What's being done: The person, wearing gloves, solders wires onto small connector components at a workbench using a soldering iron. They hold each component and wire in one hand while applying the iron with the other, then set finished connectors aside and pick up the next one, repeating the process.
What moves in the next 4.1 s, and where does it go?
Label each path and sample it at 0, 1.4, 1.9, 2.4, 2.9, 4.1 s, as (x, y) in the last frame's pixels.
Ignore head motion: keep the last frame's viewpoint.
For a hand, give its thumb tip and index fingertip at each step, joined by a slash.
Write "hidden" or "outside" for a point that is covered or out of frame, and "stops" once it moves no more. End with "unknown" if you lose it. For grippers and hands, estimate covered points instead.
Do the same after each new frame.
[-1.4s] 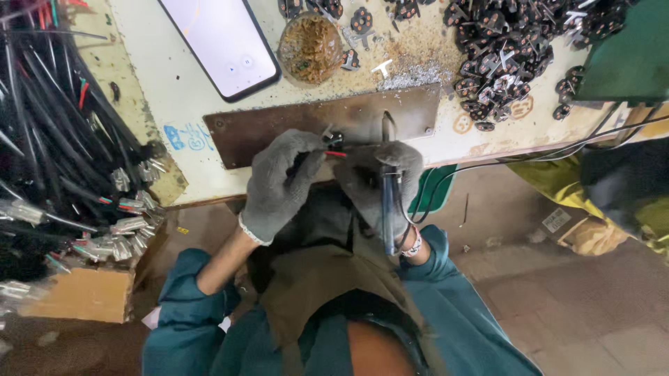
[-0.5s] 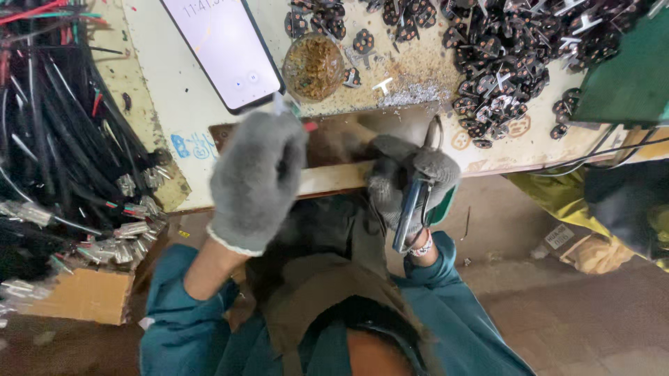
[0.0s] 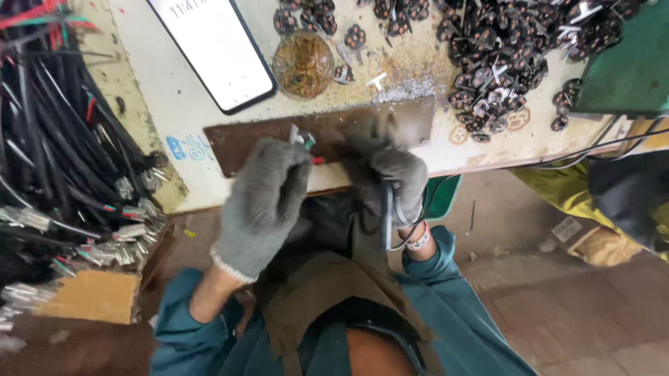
blue-handled soldering iron: (388, 190) (399, 203) (384, 209) (390, 204) (383, 205) (487, 152)
black cable with red and green wires: (299, 164) (245, 207) (242, 211) (238, 214) (237, 216) (222, 218)
small round black connector: (303, 139) (338, 143) (335, 146) (337, 143) (337, 144) (316, 146)
left hand: (313, 160)/(305, 150) (331, 155)/(327, 143) (334, 158)/(327, 154) (333, 157)/(331, 148) (333, 162)/(330, 149) (313, 158)/(307, 155)
right hand: (346, 162)/(364, 156) (365, 186)/(374, 158) (360, 197)/(362, 181) (364, 180)/(363, 174) (355, 191)/(357, 179) (470, 93)/(493, 91)

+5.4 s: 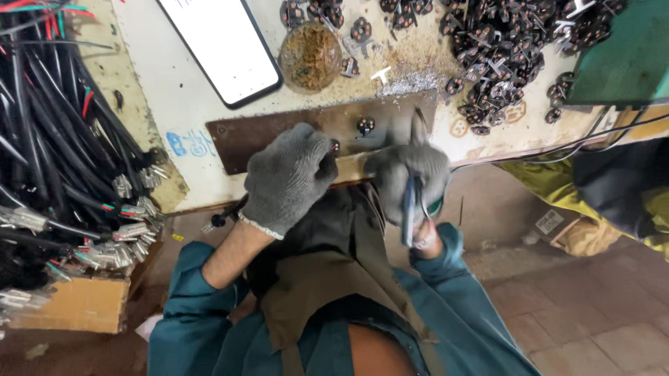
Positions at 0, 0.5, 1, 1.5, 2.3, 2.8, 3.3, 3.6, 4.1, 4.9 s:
blue-handled soldering iron: (412, 182) (398, 170) (405, 165) (402, 163) (383, 198) (392, 181) (391, 183) (393, 194) (393, 199) (388, 188)
black cable with red and green wires: (238, 207) (295, 188) hidden hidden hidden hidden hidden hidden hidden hidden
small round black connector: (333, 146) (338, 170) hidden hidden hidden hidden hidden hidden hidden hidden
black cable with red and green wires: hidden hidden hidden (151, 145) (320, 184) (329, 177) (329, 181) (326, 182) (316, 181) (322, 182)
left hand: (330, 161)/(323, 153) (291, 184)/(296, 155) (43, 130)/outside (127, 120)/(98, 111) (320, 201)/(317, 188) (325, 187)/(321, 173) (325, 193)/(320, 178) (316, 188)/(312, 175) (314, 184)/(314, 175) (323, 190)/(322, 179)
right hand: (378, 155)/(385, 145) (366, 146)/(389, 142) (377, 143)/(403, 142) (379, 142)/(399, 137) (337, 176)/(361, 164) (333, 181)/(341, 168) (336, 180)/(343, 172) (337, 186)/(349, 180) (338, 183)/(360, 161) (337, 186)/(361, 163)

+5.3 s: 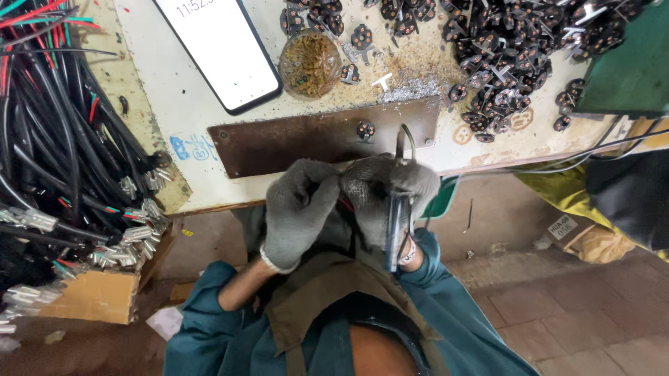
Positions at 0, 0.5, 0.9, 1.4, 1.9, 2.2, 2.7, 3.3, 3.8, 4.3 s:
blue-handled soldering iron: (398, 201) (404, 178) (379, 179) (388, 202) (387, 201) (388, 198) (376, 206) (380, 203) (410, 177) (378, 213)
black cable with red and green wires: (337, 188) (217, 200) (239, 207) (241, 206) (245, 202) (245, 200) (244, 202) (245, 200) (244, 200) (250, 212)
small round black connector: (365, 131) (365, 131) (338, 138) stops
left hand: (334, 182)/(332, 179) (313, 119)/(301, 118) (329, 152)/(323, 147) (330, 155)/(324, 145) (338, 160)/(333, 145) (339, 159)/(334, 145) (337, 160)/(331, 144) (338, 160)/(332, 143) (337, 151)/(328, 146) (338, 149)/(330, 146)
right hand: (353, 170)/(371, 164) (371, 153)/(392, 146) (340, 169)/(367, 155) (368, 178)/(373, 173) (371, 181)/(371, 174) (371, 178)/(371, 170) (359, 181)/(362, 181) (353, 185)/(356, 178) (376, 160)/(386, 157) (346, 190)/(354, 184)

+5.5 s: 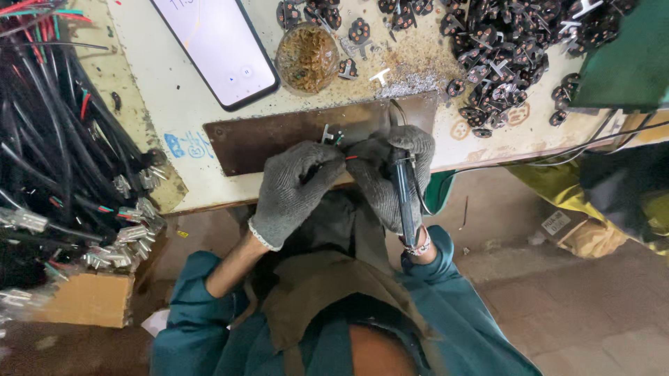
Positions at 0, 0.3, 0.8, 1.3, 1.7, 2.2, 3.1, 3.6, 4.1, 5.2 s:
blue-handled soldering iron: (402, 178) (407, 195) (397, 186) (373, 179) (380, 183) (380, 175) (377, 210) (383, 207) (391, 200) (437, 168)
black cable with red and green wires: (317, 167) (312, 162) (297, 162) (327, 182) (238, 207) (237, 211) (243, 206) (244, 204) (245, 203) (230, 208)
small round black connector: (332, 137) (316, 127) (292, 126) (334, 144) (340, 146) (339, 145) (336, 145) (338, 144) (338, 143) (320, 145)
left hand: (333, 165)/(331, 158) (322, 150)/(317, 144) (312, 156)/(306, 147) (332, 178)/(324, 165) (330, 159)/(326, 148) (331, 157)/(326, 144) (332, 158)/(328, 144) (334, 159)/(332, 144) (332, 159)/(330, 144) (316, 154)/(311, 148)
right hand: (347, 172)/(359, 151) (361, 164)/(376, 156) (357, 154)/(371, 144) (336, 178)/(352, 152) (344, 164)/(354, 149) (340, 163)/(358, 142) (357, 202)/(358, 184) (358, 193)/(359, 181) (361, 184)/(364, 177) (417, 127)/(429, 123)

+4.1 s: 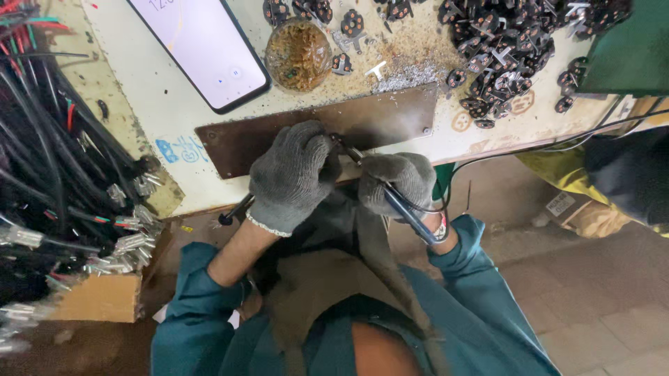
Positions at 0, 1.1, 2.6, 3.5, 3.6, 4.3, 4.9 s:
blue-handled soldering iron: (391, 194) (438, 161) (368, 167) (407, 157) (406, 155) (442, 178) (387, 182)
black cable with red and green wires: (243, 205) (227, 210) (230, 205) hidden hidden hidden hidden
small round black connector: (334, 139) (317, 142) hidden hidden hidden hidden hidden
black cable with red and green wires: hidden hidden hidden hidden hidden (344, 192) (323, 174)
left hand: (330, 155)/(327, 140) (312, 151)/(307, 146) (319, 167)/(312, 151) (88, 155)/(48, 131) (93, 177)/(58, 157) (315, 206)/(318, 188) (318, 186)/(317, 174)
right hand: (360, 179)/(364, 172) (416, 118)/(429, 114) (348, 155)/(364, 144) (377, 135)/(403, 133) (375, 136)/(398, 133) (376, 156)/(400, 152) (329, 180)/(340, 166)

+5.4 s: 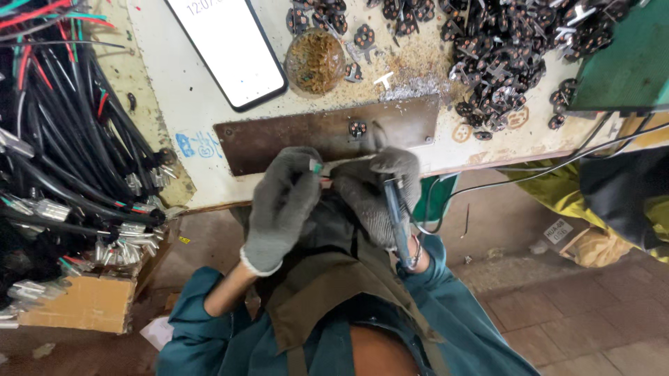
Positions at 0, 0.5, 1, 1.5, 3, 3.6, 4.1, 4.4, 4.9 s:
blue-handled soldering iron: (392, 192) (398, 189) (382, 174) (375, 175) (389, 198) (383, 199) (415, 188) (406, 179) (354, 203)
black cable with red and green wires: (319, 175) (337, 183) (291, 100) (315, 153) (250, 208) (250, 208) (249, 208) (239, 207) (253, 211)
small round black connector: (358, 128) (358, 128) (354, 130) (337, 137) (343, 139) (339, 140) (340, 139) (333, 147) (334, 141)
left hand: (315, 180)/(314, 170) (338, 188)/(335, 185) (309, 82)/(297, 83) (323, 157)/(316, 147) (340, 160)/(332, 144) (341, 164)/(333, 145) (338, 159)/(333, 145) (329, 163)/(325, 151) (333, 151)/(322, 152)
right hand: (339, 185)/(345, 174) (355, 174)/(361, 168) (353, 150)/(377, 152) (338, 165)/(367, 153) (363, 180)/(366, 172) (359, 183)/(363, 174) (383, 174)/(378, 172) (389, 178)/(385, 166) (341, 190)/(343, 184)

